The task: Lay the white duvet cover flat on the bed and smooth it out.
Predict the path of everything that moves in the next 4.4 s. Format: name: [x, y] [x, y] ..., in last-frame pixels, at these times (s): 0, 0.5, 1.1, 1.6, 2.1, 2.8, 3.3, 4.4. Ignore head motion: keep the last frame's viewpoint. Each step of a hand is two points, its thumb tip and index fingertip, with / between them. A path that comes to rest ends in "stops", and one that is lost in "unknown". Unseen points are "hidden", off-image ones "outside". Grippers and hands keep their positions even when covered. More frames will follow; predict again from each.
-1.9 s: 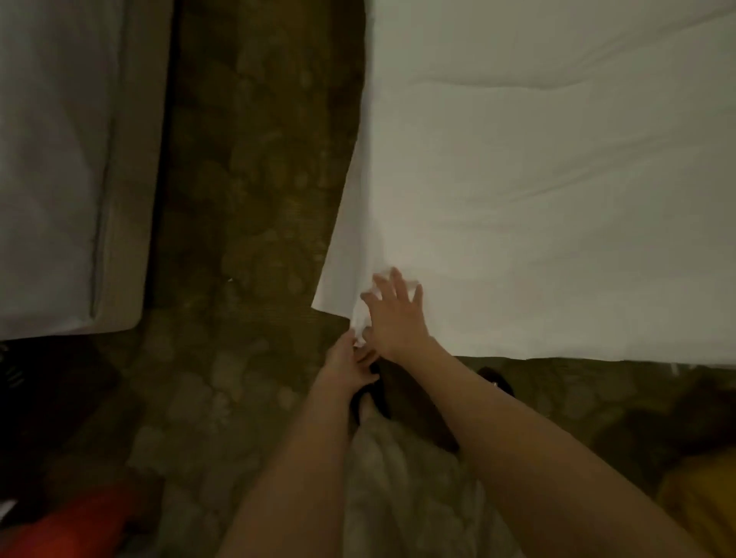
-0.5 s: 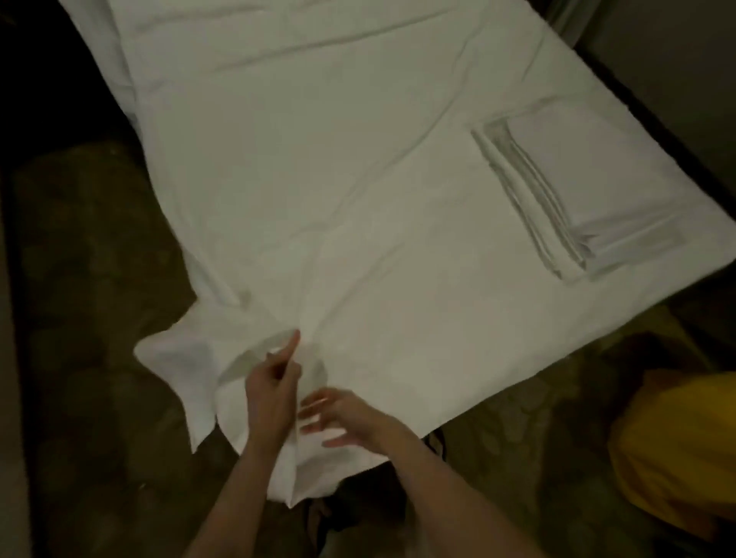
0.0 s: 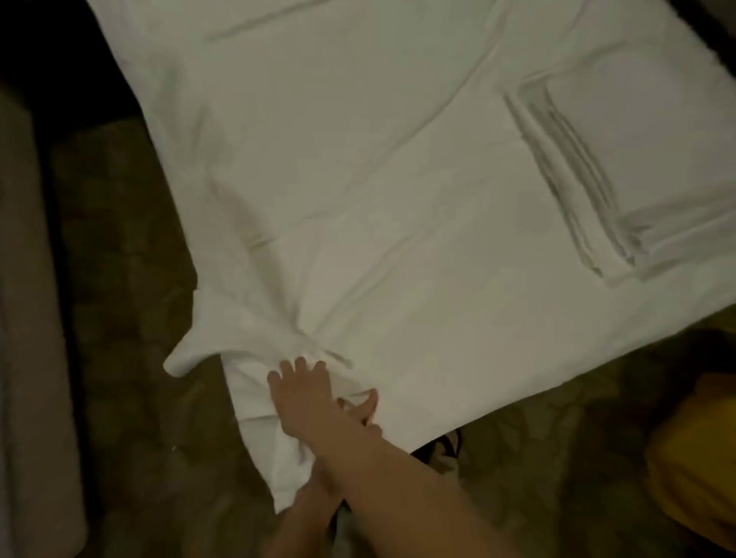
white duvet cover: [379, 219] [361, 252] [340, 261] [365, 228] [421, 221] [422, 247] [418, 244] [443, 278]
right hand: [282, 412]/[279, 376] [298, 364]/[295, 365] [260, 391]/[255, 375] [338, 248]/[343, 266] [526, 265]/[517, 276] [551, 369]/[533, 381] [526, 380]/[519, 382] [541, 386]/[518, 390]

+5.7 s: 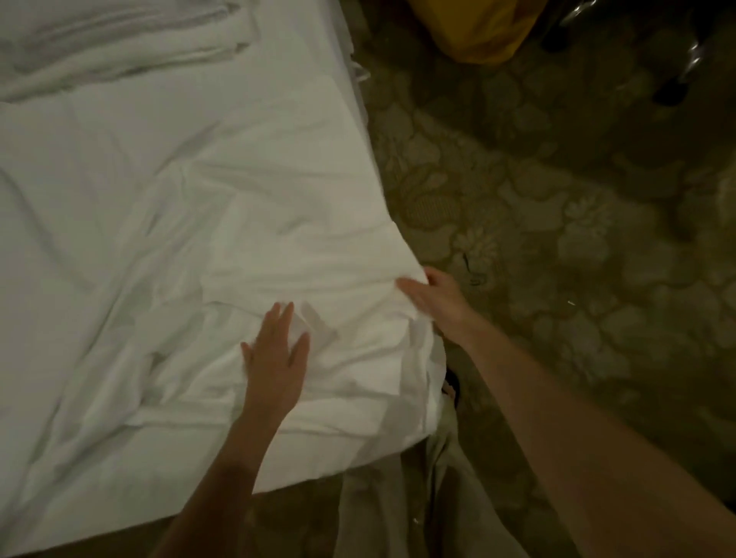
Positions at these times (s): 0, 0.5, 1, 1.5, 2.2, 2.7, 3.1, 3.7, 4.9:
white duvet cover: [195, 265] [192, 300] [203, 299] [197, 297] [166, 274] [137, 265] [154, 249] [139, 273] [16, 328]
left hand: [302, 329]/[288, 302] [353, 440]/[336, 416] [376, 428]/[373, 405] [387, 437]/[388, 422] [159, 231]/[148, 215] [128, 226]/[127, 247] [70, 150]/[79, 164] [63, 275]/[28, 272] outside
right hand: [394, 282]/[396, 279] [418, 333]/[418, 332] [430, 404]/[426, 401] [445, 411]/[437, 418] [385, 268]/[402, 263] [221, 133]/[216, 103] [253, 105]/[277, 98] [254, 178]/[242, 134] [145, 349]/[149, 339]

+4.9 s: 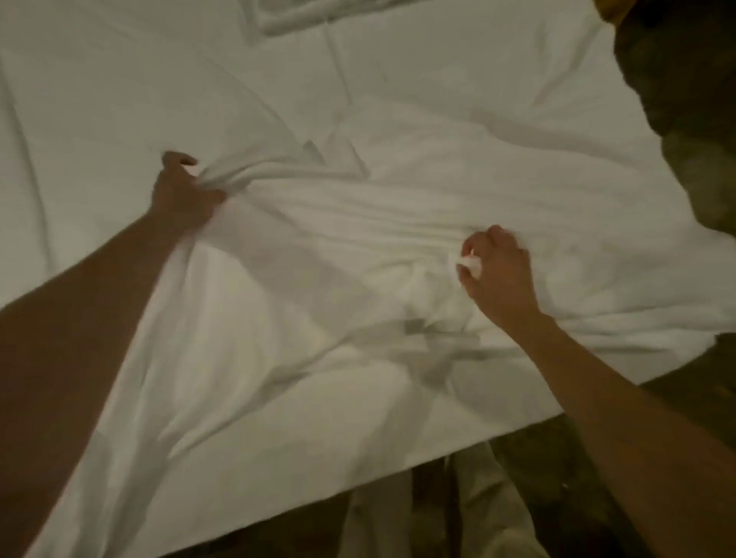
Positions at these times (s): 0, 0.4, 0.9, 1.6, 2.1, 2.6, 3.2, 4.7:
white duvet cover: [322, 253] [342, 241] [366, 223] [458, 183] [583, 163] [608, 172] [652, 177] [513, 172]
left hand: [223, 189]/[191, 165] [373, 374]/[372, 335] [382, 395]/[393, 362] [527, 363]/[505, 357] [728, 265]/[735, 234] outside outside [578, 107]/[572, 86]
right hand: [460, 267]/[465, 256] [426, 344]/[410, 328] [464, 385]/[453, 376] [569, 340]/[573, 350] outside [732, 322]/[720, 320] outside [652, 154]/[640, 161]

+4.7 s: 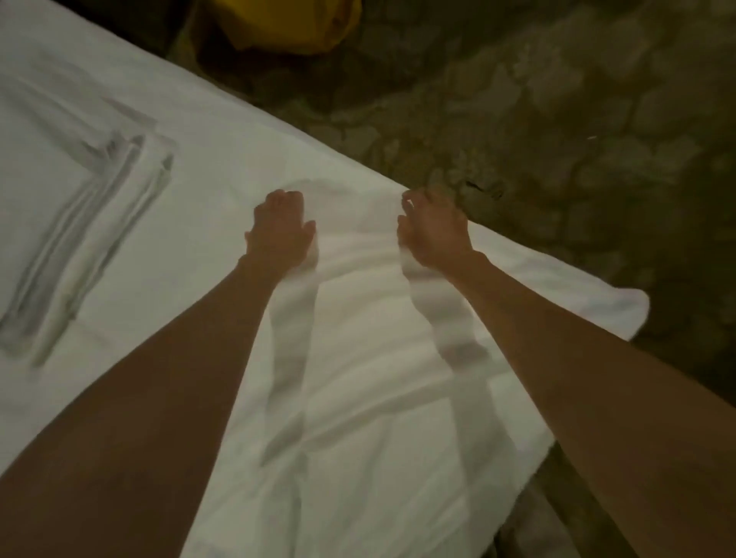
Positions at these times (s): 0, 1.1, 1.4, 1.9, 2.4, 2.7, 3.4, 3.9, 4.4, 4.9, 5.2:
white duvet cover: [299, 322] [250, 306] [252, 318] [276, 303] [258, 315] [305, 309] [337, 340] [296, 366] [252, 435] [242, 468] [246, 488]
left hand: [309, 220]/[294, 199] [258, 229]/[254, 231] [284, 256]/[279, 236] [216, 196]/[213, 206] [400, 290]/[379, 241] [538, 394]/[509, 339] [533, 432]/[509, 428] [478, 457]/[461, 442] [402, 550]/[382, 526] outside/[389, 555] outside
right hand: [399, 212]/[407, 206] [336, 143]/[341, 146] [348, 152]/[354, 155] [333, 139]/[340, 147] [445, 207]/[454, 216] [559, 268]/[573, 285] [609, 268]/[610, 282] [482, 402]/[474, 388] [502, 462]/[481, 438] [506, 483]/[494, 462] [503, 480]/[501, 488]

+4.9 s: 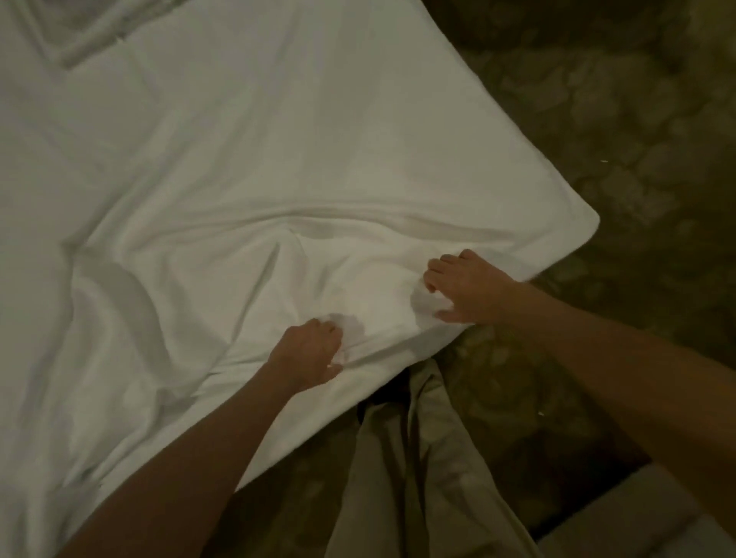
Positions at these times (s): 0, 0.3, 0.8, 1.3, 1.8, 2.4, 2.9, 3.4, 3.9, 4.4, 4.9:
white duvet cover: [241, 207] [243, 215] [238, 229] [153, 280] outside outside outside outside outside [67, 288] [37, 298]
left hand: [338, 373]/[327, 345] [340, 353]/[332, 354] [333, 384]/[335, 388] [195, 417]/[176, 400] [34, 523]/[12, 502] outside outside outside outside outside outside
right hand: [448, 316]/[447, 294] [448, 310]/[445, 313] [453, 326]/[443, 321] [284, 382]/[270, 359] [111, 464]/[124, 464] [42, 485]/[42, 467] outside/[8, 342] outside outside [65, 196]/[82, 187] [85, 175]/[64, 151]

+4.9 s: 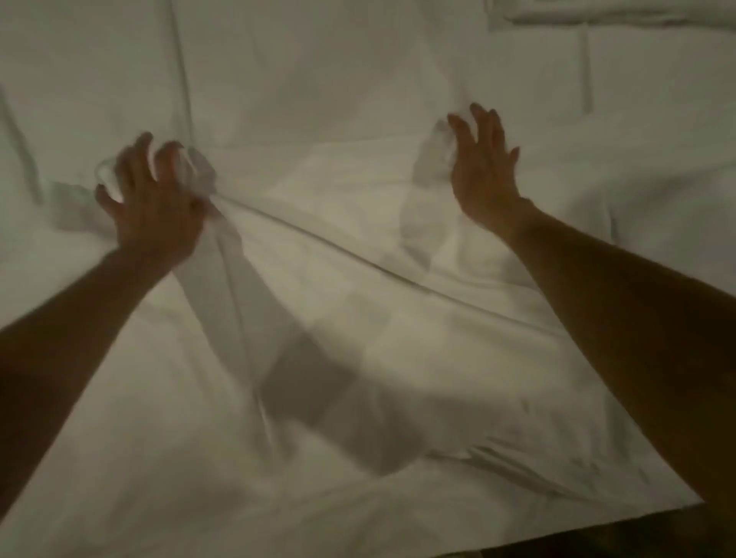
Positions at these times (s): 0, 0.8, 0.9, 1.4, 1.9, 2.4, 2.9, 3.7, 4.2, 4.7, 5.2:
white duvet cover: [345, 265] [347, 335] [349, 345] [338, 381] [371, 373] [425, 394] [462, 391] [454, 399] [472, 353] [417, 316] [338, 280]
left hand: [196, 207]/[162, 161] [273, 525]/[268, 539] [295, 534]/outside [277, 482]/[269, 448] outside [307, 514]/[309, 522] [279, 505]/[282, 534] outside outside [351, 423]/[323, 377] [250, 219]/[223, 174]
right hand: [468, 160]/[456, 119] [477, 433]/[487, 419] [463, 466]/[474, 456] [402, 436]/[400, 418] [415, 529]/[410, 524] [565, 490]/[541, 484] [582, 498]/[585, 488] [603, 492]/[590, 480] [581, 525]/[582, 548] [457, 410]/[460, 364] [430, 188]/[441, 138]

